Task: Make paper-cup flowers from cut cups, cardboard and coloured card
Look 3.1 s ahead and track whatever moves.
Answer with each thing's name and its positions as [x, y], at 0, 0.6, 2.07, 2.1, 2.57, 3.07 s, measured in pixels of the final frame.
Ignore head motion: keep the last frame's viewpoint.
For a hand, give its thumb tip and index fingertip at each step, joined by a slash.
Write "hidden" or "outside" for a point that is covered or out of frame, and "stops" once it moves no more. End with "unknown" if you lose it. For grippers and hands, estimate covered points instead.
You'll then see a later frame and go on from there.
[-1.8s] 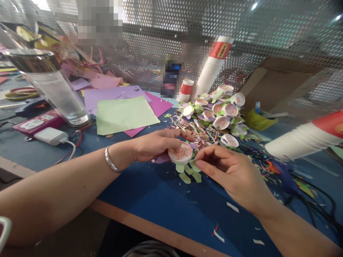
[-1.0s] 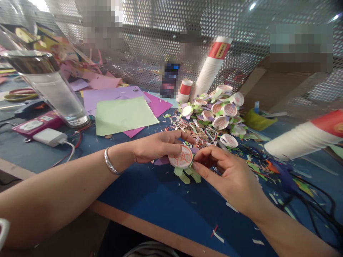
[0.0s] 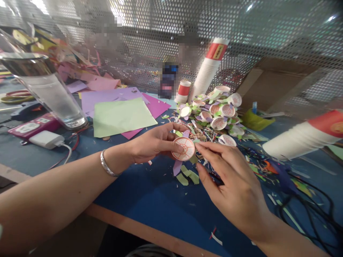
paper-cup flower with red pattern and card petals: [183, 148] [182, 145] [186, 160] [186, 160] [189, 149] [183, 134]
left hand: [187, 150]/[187, 133] [186, 147]/[186, 128] [190, 165]/[195, 144] [190, 165]/[196, 144] [189, 154]/[186, 145] [181, 135]/[176, 119]
right hand: [201, 164]/[195, 144] [200, 168]/[194, 142] [195, 160]/[195, 142] [195, 161]/[195, 142] [201, 155]/[199, 146] [187, 169]/[182, 165]

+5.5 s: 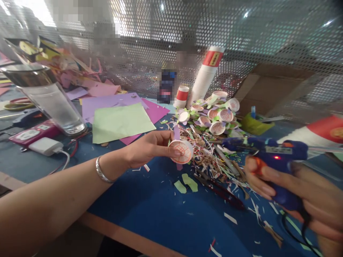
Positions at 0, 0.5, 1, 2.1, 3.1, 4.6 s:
paper-cup flower with red pattern and card petals: [181, 151] [183, 158] [182, 159] [181, 150] [182, 155] [178, 143]
blue hot glue gun: hidden [270, 172] [269, 174] hidden [275, 176] [300, 175]
left hand: [185, 155]/[183, 152] [186, 162]/[179, 155] [186, 165]/[178, 157] [185, 156]/[184, 151] [187, 162]/[183, 156] [177, 144]/[174, 143]

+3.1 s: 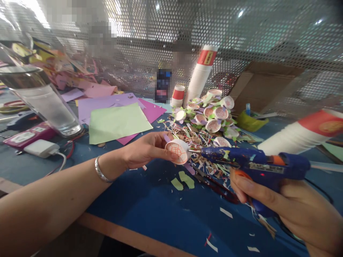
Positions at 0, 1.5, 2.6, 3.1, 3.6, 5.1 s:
paper-cup flower with red pattern and card petals: [177, 152] [172, 141] [171, 144] [175, 151] [181, 160] [170, 139]
blue hot glue gun: [263, 168] [290, 167] [273, 182] stops
small green card petal: [182, 176] [182, 176] [181, 176] [198, 158] [196, 157] [181, 132]
left hand: [182, 159]/[177, 154] [171, 142]/[169, 141] [173, 144]/[174, 142] [177, 154]/[173, 146] [183, 167]/[176, 157] [175, 143]/[168, 137]
right hand: [233, 179]/[242, 201] [267, 160]/[270, 169] [184, 174]/[183, 174] [199, 157]/[202, 158] [199, 154]/[201, 155] [178, 178]/[178, 175]

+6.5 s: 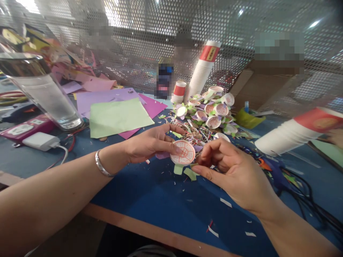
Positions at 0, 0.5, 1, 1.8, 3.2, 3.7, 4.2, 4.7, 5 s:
paper-cup flower with red pattern and card petals: [182, 153] [183, 158] [184, 160] [185, 145] [185, 141] [189, 145] [183, 140] [187, 139] [188, 138]
left hand: [185, 152]/[184, 135] [187, 159]/[187, 140] [187, 162]/[187, 139] [188, 149]/[182, 126] [189, 142]/[181, 129] [195, 147]/[181, 138] [192, 148]/[180, 133] [196, 147]/[189, 139] [196, 145]/[189, 140]
right hand: [191, 166]/[203, 160] [188, 171]/[200, 164] [192, 171]/[200, 150] [204, 152]/[213, 137] [206, 150]/[210, 141] [204, 150]/[207, 143] [212, 145]/[217, 138] [184, 164]/[186, 166] [187, 163]/[189, 170]

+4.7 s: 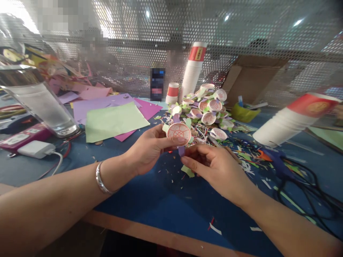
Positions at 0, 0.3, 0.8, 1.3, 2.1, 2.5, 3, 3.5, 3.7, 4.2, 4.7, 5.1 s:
paper-cup flower with red pattern and card petals: [179, 134] [179, 133] [179, 134] [178, 134] [182, 143] [185, 143] [182, 143] [184, 147] [189, 143] [236, 80] [234, 86] [220, 93]
left hand: [188, 140]/[181, 134] [188, 138]/[181, 135] [187, 137]/[178, 135] [188, 140]/[180, 135] [194, 150]/[183, 141] [196, 152]/[188, 142] [194, 148]/[186, 141] [200, 152]/[189, 147] [198, 148]/[186, 141] [192, 162]/[180, 167] [190, 152]/[175, 163] [183, 140]/[180, 137]
right hand: [179, 160]/[182, 162] [181, 158]/[184, 165] [181, 157]/[186, 164] [189, 149]/[192, 158] [188, 151]/[193, 159] [192, 150]/[196, 159] [188, 152]/[193, 141] [182, 158]/[191, 138] [187, 152]/[196, 135] [226, 88]/[239, 84] [229, 86]/[238, 90] [221, 98]/[224, 98]

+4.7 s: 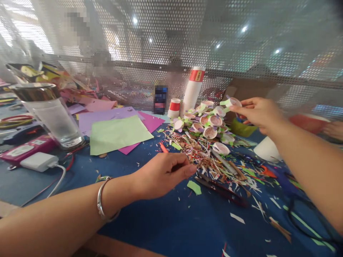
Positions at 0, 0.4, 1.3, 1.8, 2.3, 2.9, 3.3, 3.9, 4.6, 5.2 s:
paper-cup flower with red pattern and card petals: [233, 105] [222, 112] [223, 124] [239, 100] [227, 111] [216, 122] [216, 122] hidden hidden hidden
left hand: [198, 168]/[183, 180] [191, 156]/[187, 152] [188, 152]/[188, 162] [187, 160]/[194, 163] [184, 157]/[193, 156] [182, 160]/[190, 156] [182, 161]/[189, 158] [184, 168]/[192, 164] [185, 169]/[196, 165] [185, 170]/[195, 167]
right hand: [228, 105]/[237, 109] [223, 116]/[225, 116] [228, 127]/[226, 128] [236, 104]/[238, 103] unknown

